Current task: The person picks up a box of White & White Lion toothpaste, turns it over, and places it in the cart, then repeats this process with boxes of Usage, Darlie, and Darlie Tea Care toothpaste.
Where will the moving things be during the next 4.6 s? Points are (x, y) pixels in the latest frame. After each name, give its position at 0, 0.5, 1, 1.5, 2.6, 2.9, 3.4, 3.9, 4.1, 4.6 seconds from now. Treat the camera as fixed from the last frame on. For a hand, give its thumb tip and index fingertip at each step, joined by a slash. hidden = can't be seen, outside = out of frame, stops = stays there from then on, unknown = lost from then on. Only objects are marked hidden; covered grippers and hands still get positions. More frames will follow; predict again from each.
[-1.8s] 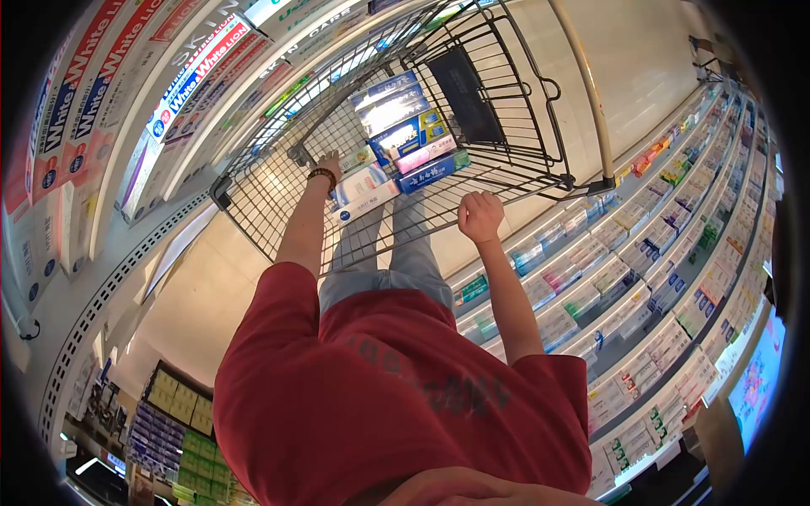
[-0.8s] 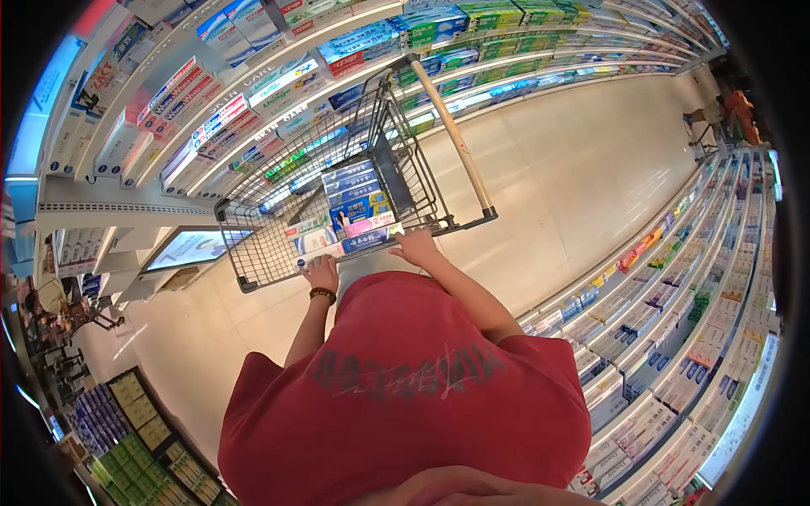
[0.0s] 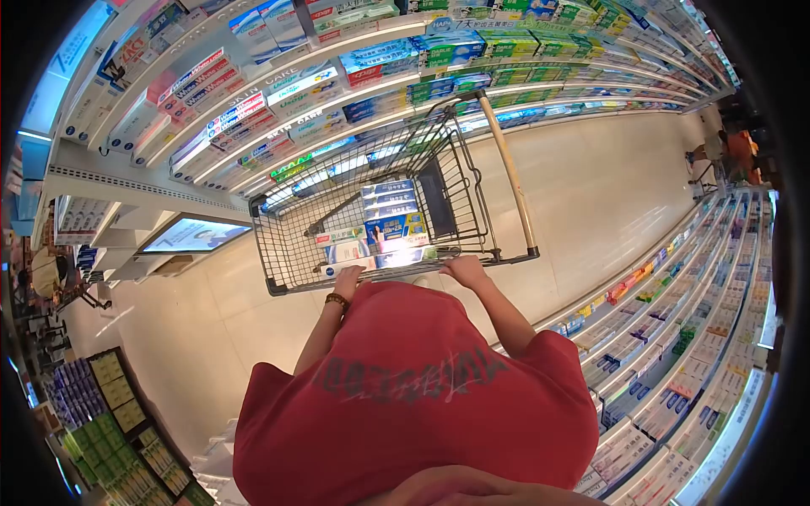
wire shopping cart: (380, 209) (402, 206) (402, 198) (393, 196) (365, 184) stops
White & White Lion toothpaste box: (235, 113) (235, 113) (235, 113) (235, 113) (235, 113) (215, 120) (228, 163) (244, 188) (248, 183) (262, 200)
left hand: (369, 281)/(364, 267) (342, 277)/(333, 274) (341, 265)/(333, 260) (331, 257)/(323, 253) (224, 139)/(220, 124) (218, 133)/(218, 125) (238, 181)/(238, 171) (213, 193)/(233, 184) (214, 202)/(228, 184) (220, 204)/(240, 202)
right hand: (440, 271)/(449, 267) (472, 257)/(482, 252) (469, 244)/(479, 240) (461, 236)/(473, 232) (357, 259)/(364, 240) (363, 251)/(372, 233) (328, 206)/(335, 190) (310, 168)/(311, 155) (317, 166)/(319, 152) (349, 164)/(327, 177)

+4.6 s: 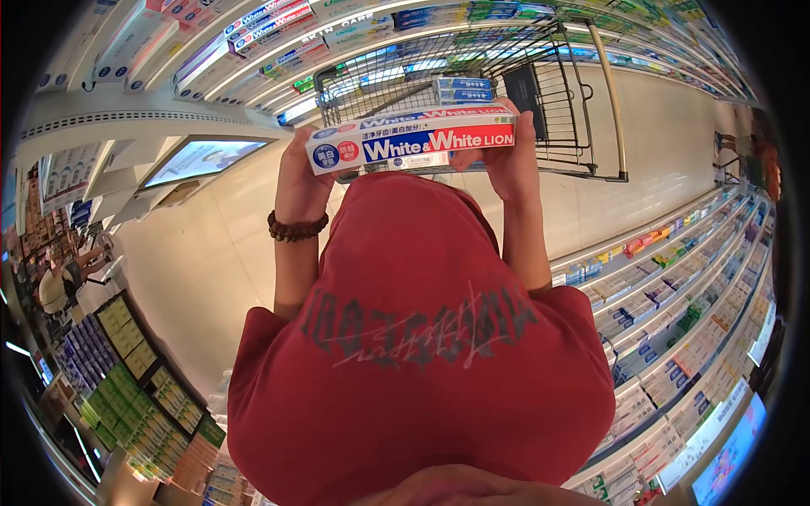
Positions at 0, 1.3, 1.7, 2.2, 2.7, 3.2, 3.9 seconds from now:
White & White Lion toothpaste box: (413, 140) (397, 145) (395, 146) (395, 147) (395, 144) (392, 139) (399, 137)
left hand: (291, 131)/(325, 127) (275, 137)/(328, 118) (271, 141)/(323, 120) (279, 140)/(322, 118) (278, 138)/(320, 116) (269, 133)/(319, 112) (276, 129)/(327, 110)
right hand: (529, 105)/(478, 109) (510, 108)/(472, 126) (510, 105)/(473, 122) (515, 107)/(470, 117) (515, 106)/(469, 113) (512, 99)/(462, 105) (518, 101)/(469, 106)

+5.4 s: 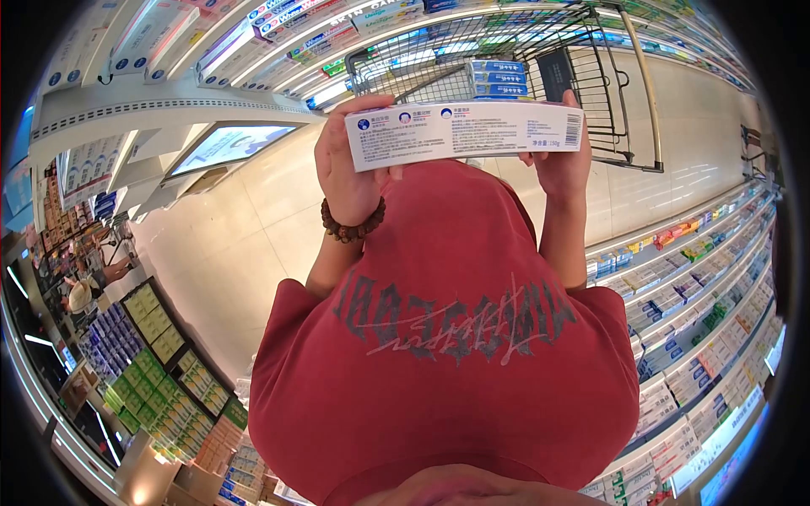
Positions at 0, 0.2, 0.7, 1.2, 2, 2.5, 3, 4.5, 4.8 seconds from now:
White & White Lion toothpaste box: (464, 132) (463, 133) (459, 134) (459, 130) (455, 126) (452, 126) (456, 122) (446, 96) (430, 88)
left hand: (326, 118)/(383, 97) (321, 123)/(382, 104) (317, 125)/(379, 106) (316, 122)/(374, 101) (313, 118)/(373, 98) (319, 117)/(370, 98) (343, 106)/(378, 87) (331, 114)/(376, 87) (318, 115)/(342, 71)
right hand: (576, 100)/(528, 99) (574, 101)/(527, 100) (572, 100)/(531, 106) (571, 97)/(528, 100) (567, 94)/(524, 100) (568, 95)/(524, 102) (568, 96)/(526, 105) (566, 82)/(520, 67) (548, 80)/(513, 69)

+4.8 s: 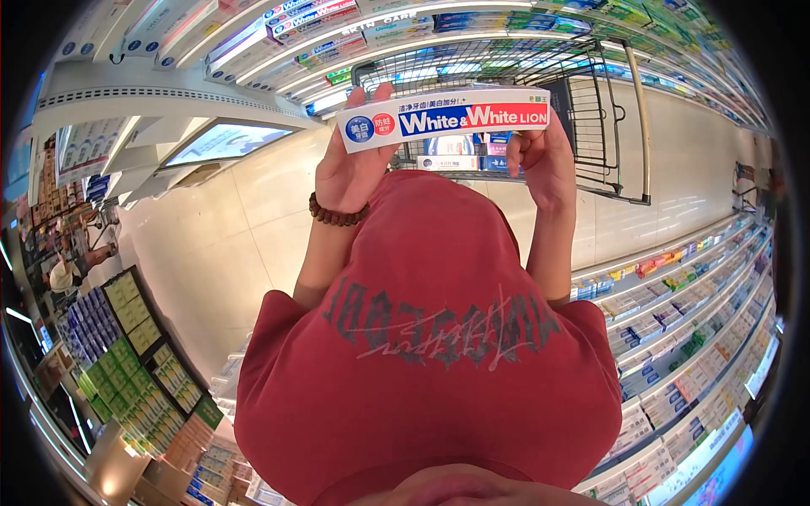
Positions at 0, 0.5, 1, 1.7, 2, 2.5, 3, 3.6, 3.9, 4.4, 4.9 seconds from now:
White & White Lion toothpaste box: (444, 116) (443, 116) (440, 118) (445, 123) (438, 130) (430, 105) (440, 97) (441, 119) (444, 118) (448, 112) (444, 104)
left hand: (332, 130)/(360, 88) (330, 127)/(357, 89) (335, 129)/(358, 95) (331, 134)/(354, 89) (330, 137)/(342, 99) (382, 107)/(386, 94) (422, 104)/(411, 103) (422, 118)/(420, 115) (422, 117)/(422, 113) (421, 109)/(418, 107) (329, 19)/(320, 3)
right hand: (557, 121)/(523, 105) (551, 121)/(523, 106) (549, 120)/(514, 107) (533, 137)/(520, 99) (511, 137)/(510, 93) (491, 101)/(488, 101) (495, 166)/(502, 164) (497, 165)/(499, 169) stops

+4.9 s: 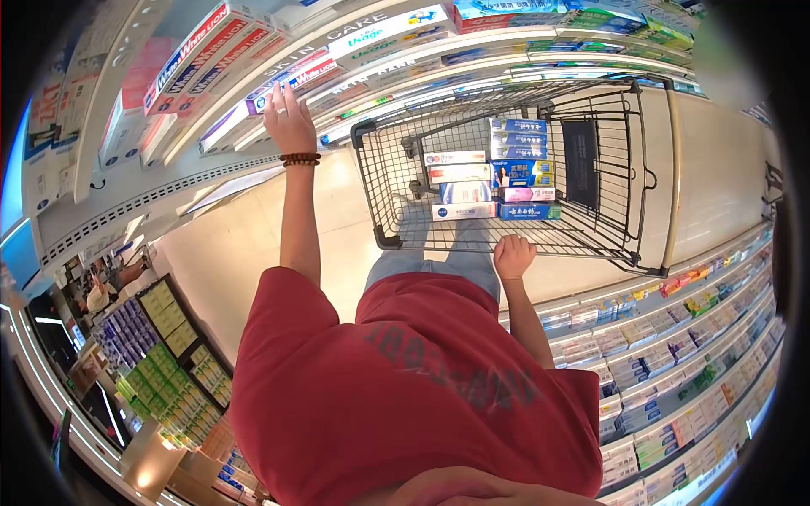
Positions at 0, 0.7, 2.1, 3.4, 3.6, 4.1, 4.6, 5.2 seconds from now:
wire shopping cart: (500, 167) (500, 167) (500, 167) (506, 178) (502, 181) (503, 185) (506, 175) (504, 167)
White & White Lion toothpaste box: (299, 80) (293, 80) (464, 156) (454, 174) stops
left hand: (304, 97)/(288, 83) (280, 92)/(275, 83) (454, 149)/(452, 140) (436, 254)/(424, 250) (437, 260)/(425, 253) (439, 266)/(428, 258) (296, 203)/(290, 196) (223, 138)/(209, 126)
right hand: (502, 239)/(505, 243) (505, 238)/(506, 242) (506, 236)/(509, 243) (559, 245)/(568, 250) (559, 250)/(568, 254) (557, 252)/(564, 253) (531, 237)/(533, 230) (466, 286)/(471, 277)

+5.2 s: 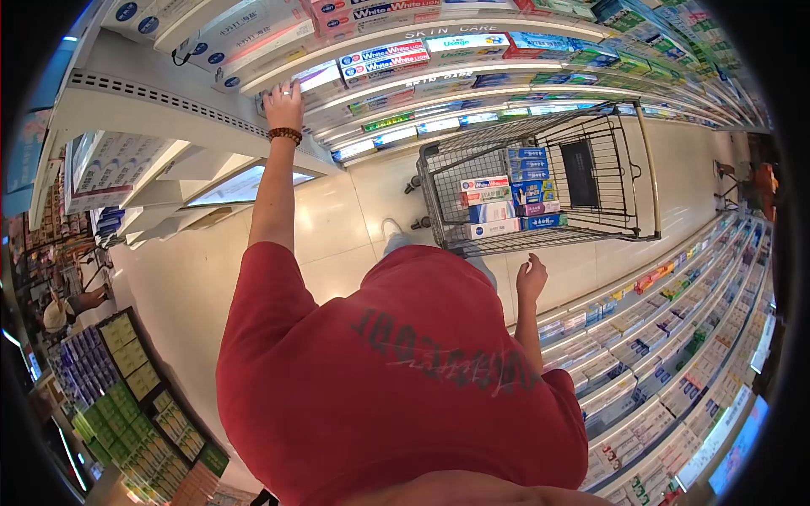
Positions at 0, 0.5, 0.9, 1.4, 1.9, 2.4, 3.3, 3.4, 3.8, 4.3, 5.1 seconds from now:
white and purple baking soda sea salt toothpaste box: (308, 81) (310, 94) (428, 187) (539, 227) (589, 254) (609, 269) (604, 267) (604, 267) (606, 276) (599, 280) (600, 282)
left hand: (302, 100)/(295, 80) (302, 109)/(304, 96) (413, 209)/(405, 180) (488, 234)/(480, 205) (551, 275)/(548, 245) (572, 273)/(575, 242) (584, 277)/(574, 242) (581, 278)/(574, 244) (577, 286)/(579, 259) (562, 290)/(565, 267) (569, 306)/(562, 264)
right hand: (528, 263)/(531, 255) (517, 265)/(521, 255) (492, 207)/(504, 177) (591, 223)/(592, 200) (633, 248)/(630, 226) (664, 262)/(641, 231) (657, 239)/(629, 238) (656, 239)/(630, 239) (659, 245)/(628, 252) (658, 250)/(622, 252) (655, 249)/(622, 249)

